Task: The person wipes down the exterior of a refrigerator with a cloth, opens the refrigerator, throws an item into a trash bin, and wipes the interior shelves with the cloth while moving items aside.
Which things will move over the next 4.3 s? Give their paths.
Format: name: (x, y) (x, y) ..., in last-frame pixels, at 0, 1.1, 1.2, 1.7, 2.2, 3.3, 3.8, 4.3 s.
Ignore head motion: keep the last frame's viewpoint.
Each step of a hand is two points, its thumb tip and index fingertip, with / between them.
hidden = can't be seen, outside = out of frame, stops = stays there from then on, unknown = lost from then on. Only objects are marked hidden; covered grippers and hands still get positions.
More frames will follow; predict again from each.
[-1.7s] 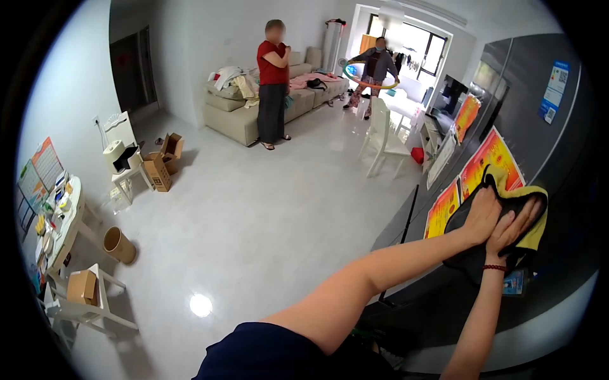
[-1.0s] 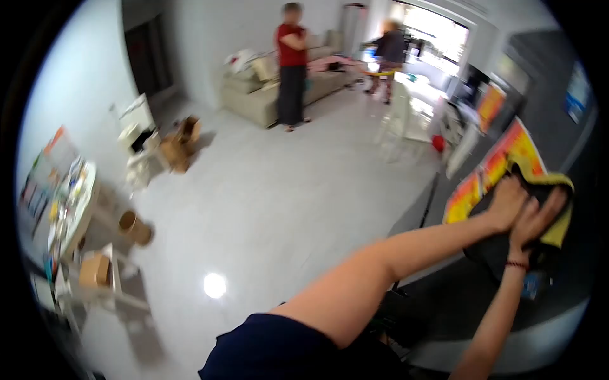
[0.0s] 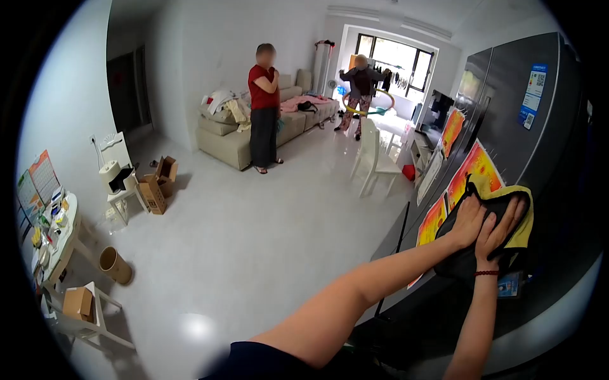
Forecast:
yellow and gray cleaning cloth: (485, 228) (488, 231) (489, 229) (483, 227) (458, 255) (460, 261) (488, 224) (485, 220)
left hand: (485, 215)/(485, 208) (485, 215)/(487, 202) (486, 213)/(490, 203) (481, 224)/(486, 202) (455, 248)/(460, 232) (458, 261)/(457, 241) (488, 219)/(480, 197) (489, 222)/(480, 207)
right hand: (496, 214)/(517, 195) (491, 214)/(517, 193) (491, 214)/(517, 194) (486, 222)/(509, 205) (458, 255)/(477, 241) (459, 264)/(477, 251) (506, 208)/(523, 190) (501, 213)/(522, 198)

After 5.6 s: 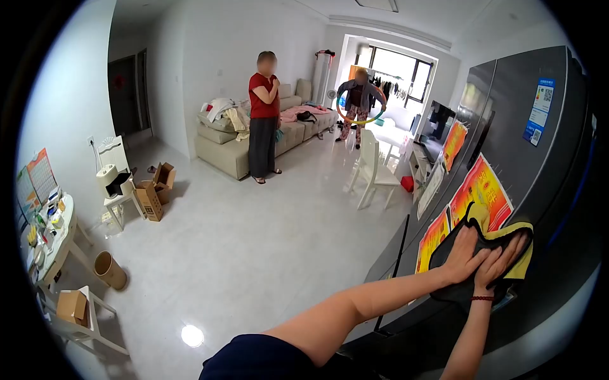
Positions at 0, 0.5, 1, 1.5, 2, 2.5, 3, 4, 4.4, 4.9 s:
yellow and gray cleaning cloth: (481, 255) (481, 255) (478, 258) (477, 254) (491, 232) (498, 218) (454, 263) (445, 273) (443, 277) (471, 249)
left hand: (483, 252)/(476, 227) (483, 252)/(476, 226) (486, 257)/(479, 232) (483, 252)/(475, 228) (499, 232)/(493, 202) (506, 211)/(500, 187) (460, 263)/(464, 238) (449, 274)/(458, 251) (445, 281)/(456, 258) (478, 248)/(480, 215)
right hand: (501, 247)/(520, 230) (501, 248)/(519, 231) (502, 250)/(519, 236) (499, 248)/(519, 231) (516, 220)/(538, 202) (521, 203)/(543, 187) (466, 267)/(492, 260) (443, 296)/(470, 294) (443, 301)/(462, 296) (482, 262)/(511, 254)

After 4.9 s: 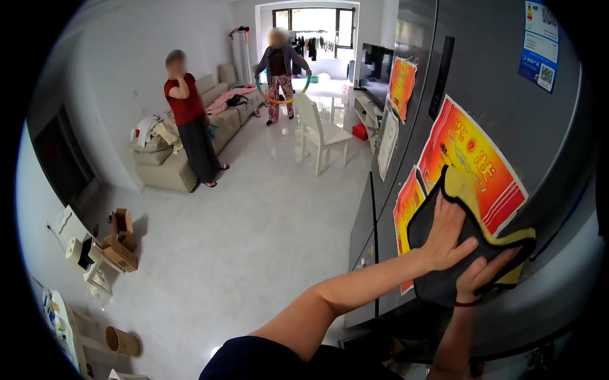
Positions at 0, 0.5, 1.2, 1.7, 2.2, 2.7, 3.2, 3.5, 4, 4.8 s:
yellow and gray cleaning cloth: (464, 242) (501, 204) (512, 185) (492, 209) (475, 232) (455, 249) (436, 260) (429, 262) (425, 268) (446, 259)
left hand: (475, 242)/(470, 192) (513, 191)/(501, 145) (530, 166)/(509, 116) (503, 207)/(493, 166) (483, 230)/(476, 192) (458, 252)/(456, 207) (444, 267)/(444, 224) (438, 271)/(440, 231) (430, 275)/(432, 238) (450, 243)/(447, 215)
right hand: (483, 258)/(519, 239) (532, 201)/(565, 177) (554, 170)/(579, 145) (526, 209)/(561, 186) (497, 243)/(536, 220) (468, 269)/(506, 251) (452, 285)/(484, 268) (445, 289)/(475, 277) (437, 292)/(465, 279) (442, 256)/(460, 231)

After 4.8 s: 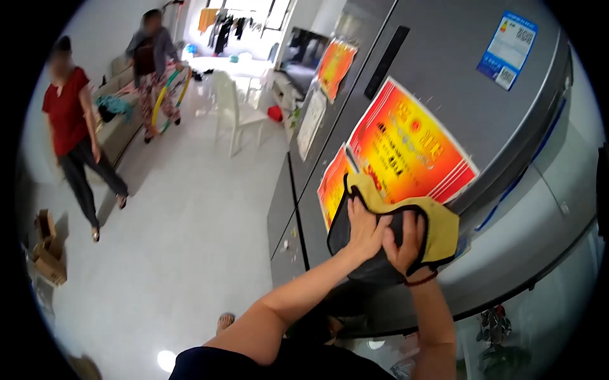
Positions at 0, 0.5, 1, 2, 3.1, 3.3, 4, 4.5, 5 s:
yellow and gray cleaning cloth: (390, 233) (384, 201) (375, 144) (348, 164) (361, 129) (363, 122) (379, 56) (345, 93) (349, 100)
left hand: (390, 218)/(383, 191) (376, 185)/(377, 164) (362, 139)/(352, 131) (344, 162)/(335, 158) (358, 135)/(347, 126) (357, 133)/(347, 121) (384, 52)/(382, 34) (352, 94)/(360, 82) (352, 99)/(361, 82)
right hand: (388, 231)/(407, 205) (377, 208)/(393, 174) (367, 123)/(373, 98) (342, 147)/(349, 136) (352, 115)/(356, 108) (352, 109)/(359, 104) (380, 40)/(393, 17) (347, 95)/(361, 75) (345, 94)/(363, 79)

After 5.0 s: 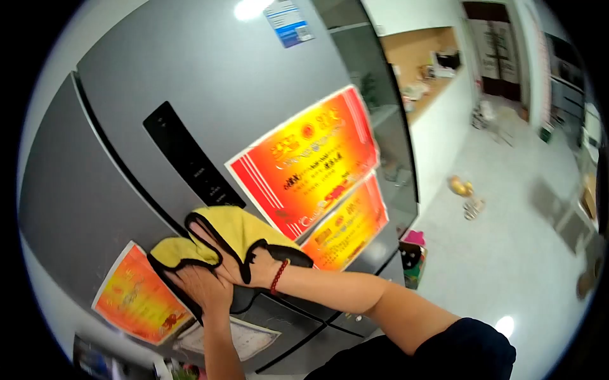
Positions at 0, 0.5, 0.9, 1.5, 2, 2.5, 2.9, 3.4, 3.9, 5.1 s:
yellow and gray cleaning cloth: (226, 255) (226, 284) (297, 314) (330, 302) (340, 291) (351, 278) (332, 284) (324, 284) (318, 281) (308, 285)
left hand: (218, 256)/(188, 241) (220, 278)/(206, 259) (293, 319)/(294, 305) (325, 311)/(330, 297) (339, 305)/(340, 289) (334, 296)/(331, 278) (323, 289)/(315, 271) (314, 296)/(307, 276) (309, 293)/(304, 277) (317, 323)/(325, 321)
right hand: (217, 262)/(199, 225) (222, 277)/(223, 242) (300, 310)/(314, 291) (335, 291)/(343, 280) (348, 279)/(360, 271) (357, 250)/(376, 239) (317, 268)/(335, 250) (311, 265)/(323, 249) (311, 266)/(322, 248) (302, 258)/(316, 240)

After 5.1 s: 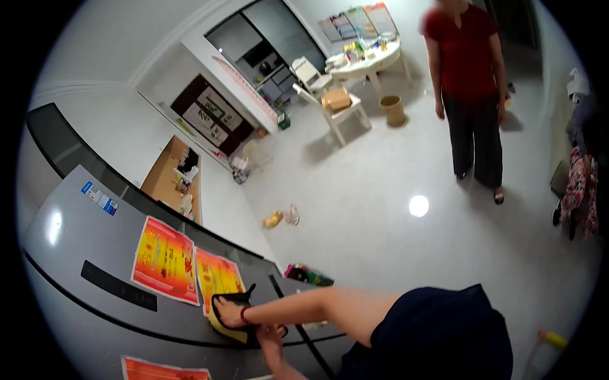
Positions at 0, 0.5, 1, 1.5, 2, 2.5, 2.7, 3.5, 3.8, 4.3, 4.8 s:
yellow and gray cleaning cloth: (238, 317) (225, 300) (242, 305) (201, 337) (191, 316) (225, 313) (239, 307) (273, 305) (285, 303) (295, 313) (207, 326)
left hand: (265, 318)/(270, 317) (219, 331)/(222, 327) (202, 342)/(192, 337) (175, 350)/(159, 347) (184, 314)/(167, 310) (225, 315)/(213, 311) (240, 314)/(230, 309) (280, 315)/(268, 310) (288, 308)/(281, 303) (306, 319)/(298, 316) (215, 338)/(189, 336)
right hand: (219, 315)/(212, 300) (216, 317)/(201, 286) (205, 323)/(192, 282) (188, 330)/(173, 298) (179, 307)/(169, 282) (218, 304)/(208, 283) (227, 295)/(226, 275) (262, 305)/(257, 286) (283, 305)/(274, 291) (283, 300)/(281, 296) (200, 325)/(181, 314)

